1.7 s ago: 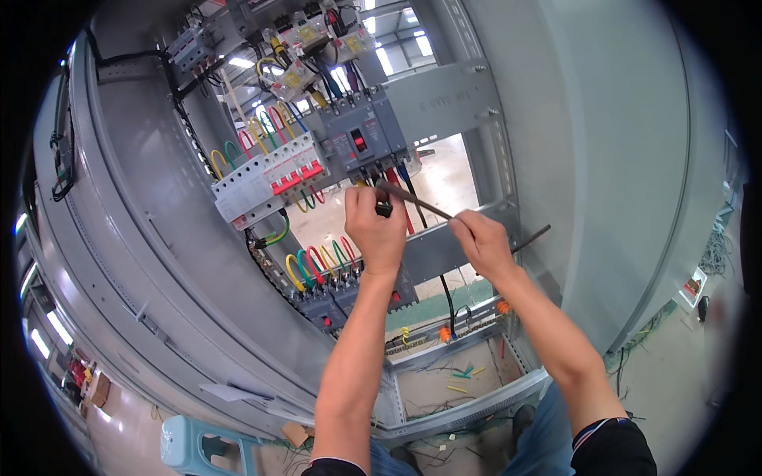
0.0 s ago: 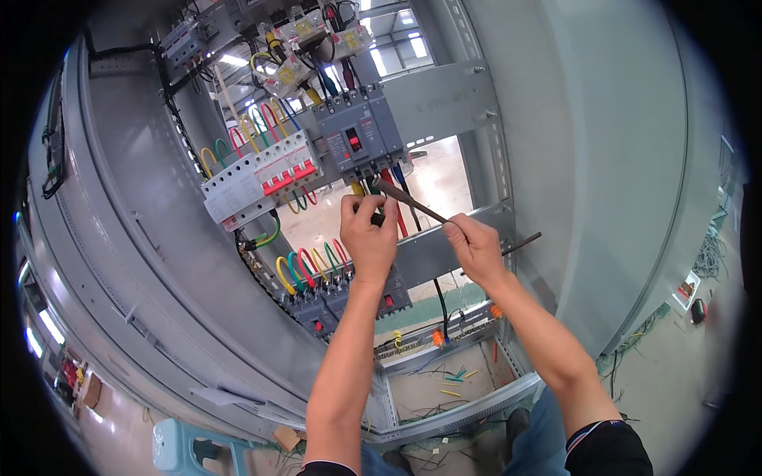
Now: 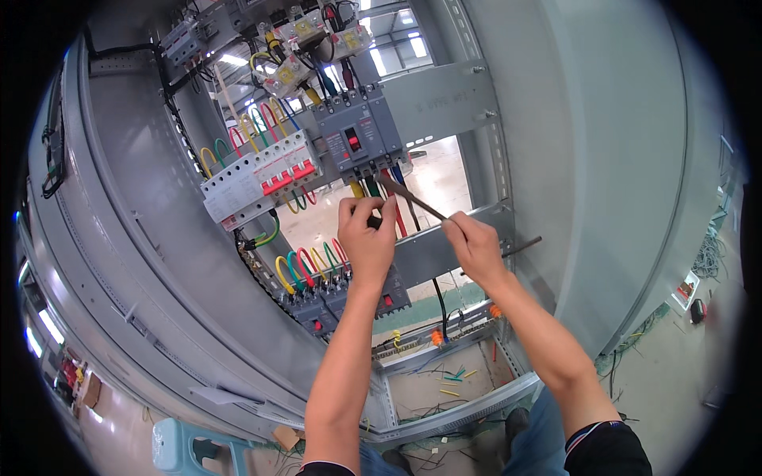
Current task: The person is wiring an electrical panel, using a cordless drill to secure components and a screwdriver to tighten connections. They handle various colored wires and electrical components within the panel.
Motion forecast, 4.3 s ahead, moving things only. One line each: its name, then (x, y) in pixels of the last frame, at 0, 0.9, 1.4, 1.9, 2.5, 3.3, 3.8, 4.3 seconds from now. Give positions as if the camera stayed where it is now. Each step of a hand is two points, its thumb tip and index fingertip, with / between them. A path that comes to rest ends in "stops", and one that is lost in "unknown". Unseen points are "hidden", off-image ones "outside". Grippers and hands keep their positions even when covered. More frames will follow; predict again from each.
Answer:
T-handle socket wrench: (438, 215) (490, 242) (499, 241) (464, 289) (488, 255) (472, 249) (456, 226) (447, 208)
black phase barrier plate: hidden (454, 261) (452, 258) (447, 257) (385, 185) (389, 185) (387, 183) (388, 176)
black phase barrier plate: (374, 221) (432, 302) hidden hidden (382, 226) (392, 223) (390, 216) (398, 211)
left hand: (387, 202)/(384, 207) (434, 259)/(448, 262) (449, 274)/(444, 272) (436, 261)/(431, 278) (389, 199)/(383, 210) (396, 199)/(390, 212) (396, 195)/(390, 201) (405, 191)/(398, 197)
right hand: (445, 223)/(452, 227) (468, 256)/(464, 264) (464, 259)/(464, 270) (451, 282)/(458, 273) (460, 270)/(458, 264) (460, 269)/(454, 273) (465, 238)/(466, 239) (455, 218)/(460, 223)

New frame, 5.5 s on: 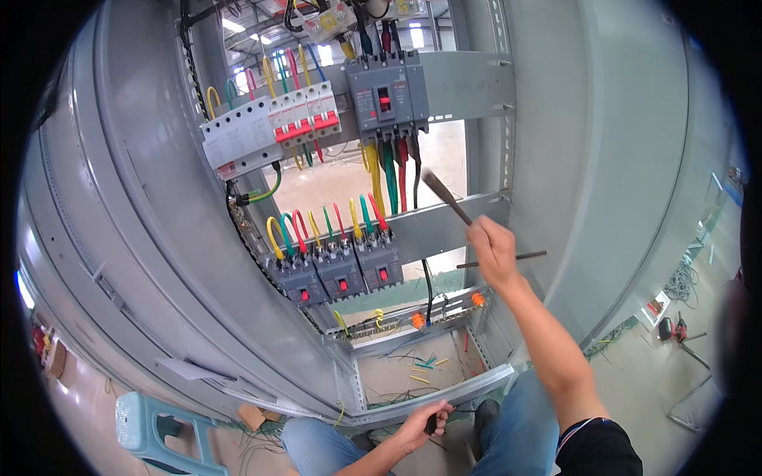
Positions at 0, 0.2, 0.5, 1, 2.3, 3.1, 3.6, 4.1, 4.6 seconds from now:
T-handle socket wrench: (464, 218) (484, 294) (521, 345) hidden hidden hidden hidden hidden hidden
black phase barrier plate: hidden hidden hidden (384, 385) (398, 238) (391, 235) (395, 233) (383, 226) (377, 227)
black phase barrier plate: (431, 424) (434, 438) (417, 441) (372, 396) hidden hidden hidden hidden hidden
left hand: (442, 403)/(450, 410) (443, 420)/(454, 413) (408, 416)/(421, 428) (359, 369)/(375, 376) (361, 358)/(377, 369) (373, 361)/(387, 372) (375, 362)/(389, 373) (382, 364)/(394, 375) (388, 366)/(399, 377)
right hand: (473, 226)/(478, 236) (494, 301)/(498, 306) (515, 358)/(519, 365) (537, 406)/(540, 412) (404, 248)/(415, 248) (402, 243)/(412, 244) (403, 242)/(414, 244) (390, 234)/(400, 233) (356, 197)/(380, 162)

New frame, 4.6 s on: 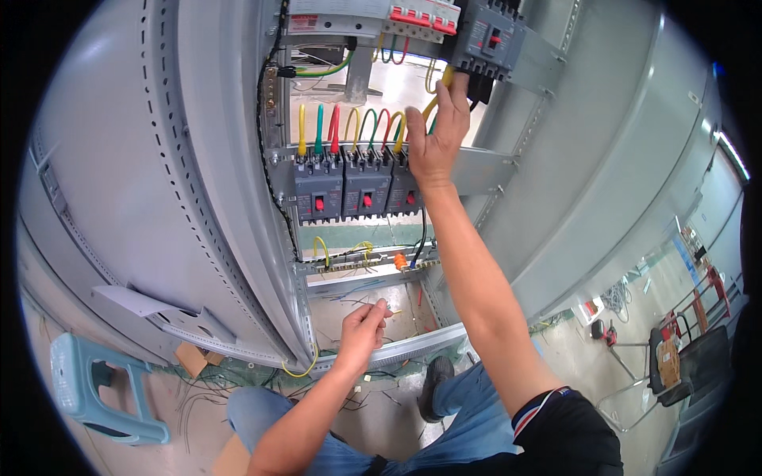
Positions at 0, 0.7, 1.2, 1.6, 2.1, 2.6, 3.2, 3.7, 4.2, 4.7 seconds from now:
black phase barrier plate: hidden hidden hidden (351, 312) (375, 274) (412, 210) (418, 154) (402, 150) (402, 150) hidden
left hand: (382, 303)/(390, 317) (363, 297)/(377, 313) (365, 295)/(384, 311) (323, 277)/(362, 270) (363, 283)/(373, 289) (366, 294)/(373, 301) unknown
right hand: (419, 110)/(455, 87) (425, 137)/(449, 113) (420, 161)/(425, 157) (376, 299)/(374, 270) (392, 274)/(393, 288) (423, 221)/(428, 231) (422, 163)/(431, 173) (432, 150)/(456, 132) (411, 113)/(429, 89) (379, 117)/(396, 97)

